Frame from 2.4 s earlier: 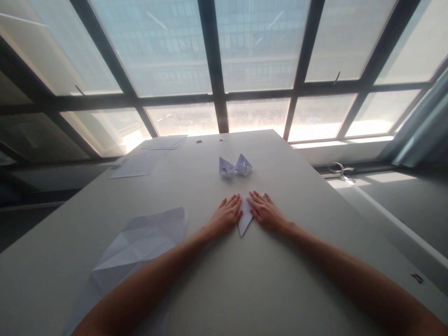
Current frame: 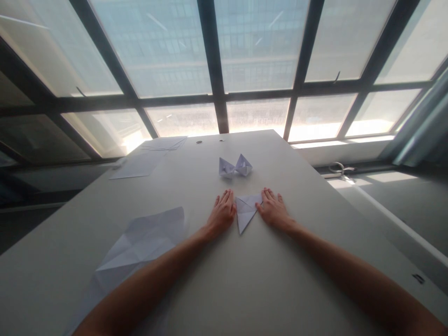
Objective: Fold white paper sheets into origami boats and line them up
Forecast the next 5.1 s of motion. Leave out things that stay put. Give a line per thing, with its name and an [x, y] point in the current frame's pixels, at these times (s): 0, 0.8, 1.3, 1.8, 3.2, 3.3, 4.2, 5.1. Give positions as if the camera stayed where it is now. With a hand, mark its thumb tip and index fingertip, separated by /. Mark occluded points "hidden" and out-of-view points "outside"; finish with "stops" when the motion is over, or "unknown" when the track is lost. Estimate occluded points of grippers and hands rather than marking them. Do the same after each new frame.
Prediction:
left hand: [235, 205]/[236, 192] [245, 216]/[249, 203] [245, 215]/[253, 205] [245, 215]/[254, 208] [246, 213]/[244, 205] [246, 213]/[243, 206] [238, 207]/[242, 200] [236, 210]/[246, 199]
right hand: [257, 203]/[262, 191] [253, 208]/[254, 194] [254, 208]/[249, 197] [255, 206]/[256, 194] [250, 211]/[253, 200] [249, 212]/[253, 200] [257, 200]/[262, 185] [255, 213]/[244, 199]

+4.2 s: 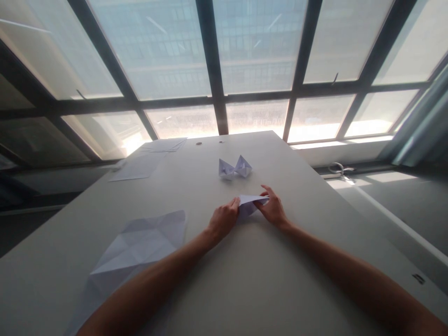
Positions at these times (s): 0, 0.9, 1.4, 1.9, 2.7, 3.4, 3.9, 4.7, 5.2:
left hand: [237, 208]/[241, 201] [235, 212]/[245, 200] [244, 217]/[246, 201] [246, 218]/[254, 211] [243, 218]/[254, 209] [246, 216]/[247, 200] [248, 218]/[252, 206] [245, 217]/[251, 202] unknown
right hand: [255, 201]/[261, 186] [253, 214]/[242, 200] [252, 211]/[248, 197] [255, 209]/[248, 199] [248, 212]/[246, 197] [248, 213]/[247, 197] [248, 215]/[247, 195] [252, 210]/[246, 196] [265, 196]/[265, 188]

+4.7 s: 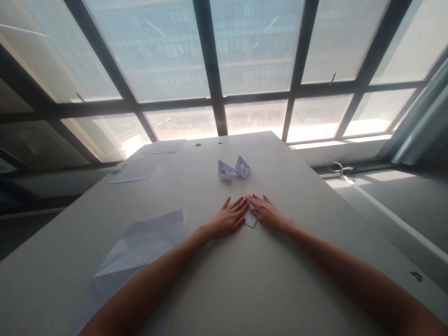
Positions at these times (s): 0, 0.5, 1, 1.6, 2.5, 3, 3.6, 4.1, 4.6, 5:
right hand: [252, 210]/[246, 197] [265, 196]/[265, 188] [265, 198]/[262, 190] [249, 218]/[243, 199] [249, 219]/[241, 207] [251, 212]/[250, 197] [255, 208]/[253, 196] [263, 199]/[259, 191] [252, 214]/[245, 200] [255, 208]/[248, 203]

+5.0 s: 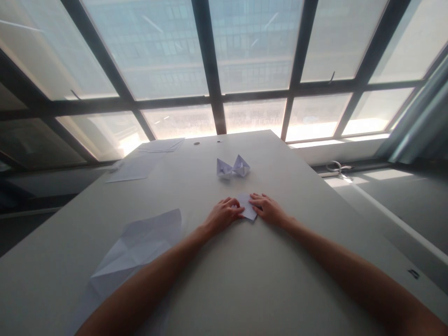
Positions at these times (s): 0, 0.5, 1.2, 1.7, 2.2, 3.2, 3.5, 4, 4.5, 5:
left hand: [244, 216]/[246, 212] [238, 209]/[244, 208] [234, 204]/[237, 198] [246, 219]/[246, 200] [246, 216]/[242, 197] [246, 214]/[244, 203] [246, 216]/[244, 204] [246, 222]/[250, 205] [239, 221]/[255, 211] [248, 222]/[248, 203]
right hand: [254, 207]/[247, 202] [261, 207]/[249, 202] [257, 202]/[251, 197] [249, 216]/[244, 199] [247, 216]/[244, 198] [248, 212]/[243, 205] [245, 215]/[244, 216] [249, 205]/[242, 201] [252, 203]/[245, 201] [252, 202]/[252, 197]

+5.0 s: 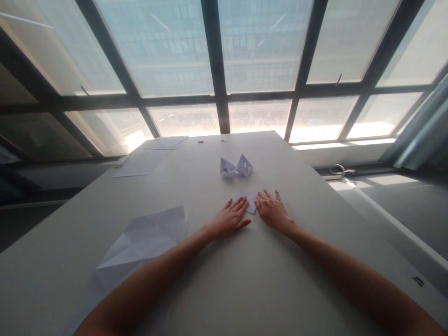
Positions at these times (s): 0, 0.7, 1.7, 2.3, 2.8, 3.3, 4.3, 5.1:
left hand: [250, 221]/[251, 203] [241, 206]/[242, 199] [241, 202]/[239, 192] [238, 199]/[239, 201] [237, 207]/[242, 209] [238, 200]/[237, 207] [247, 217]/[249, 200] [242, 211]/[240, 198]
right hand: [255, 202]/[254, 197] [257, 203]/[257, 195] [255, 198]/[259, 199] [258, 198]/[257, 200] [257, 206]/[255, 209] [257, 200]/[254, 196] [248, 214]/[248, 198] [254, 209]/[256, 197]

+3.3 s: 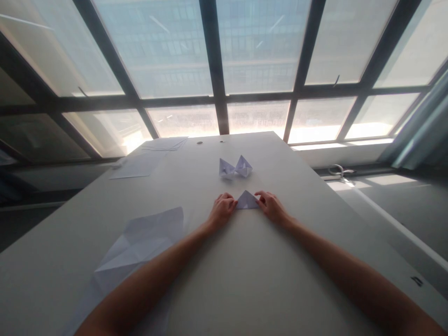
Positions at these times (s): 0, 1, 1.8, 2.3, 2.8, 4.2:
left hand: [237, 201]/[237, 208] [247, 218]/[248, 201] [242, 212]/[239, 199] [244, 213]/[242, 205] [243, 207]/[243, 208] [247, 215]/[246, 199]
right hand: [257, 200]/[254, 197] [248, 215]/[247, 199] [253, 210]/[255, 198] [250, 212]/[252, 200] [253, 208]/[252, 201] [247, 216]/[246, 199]

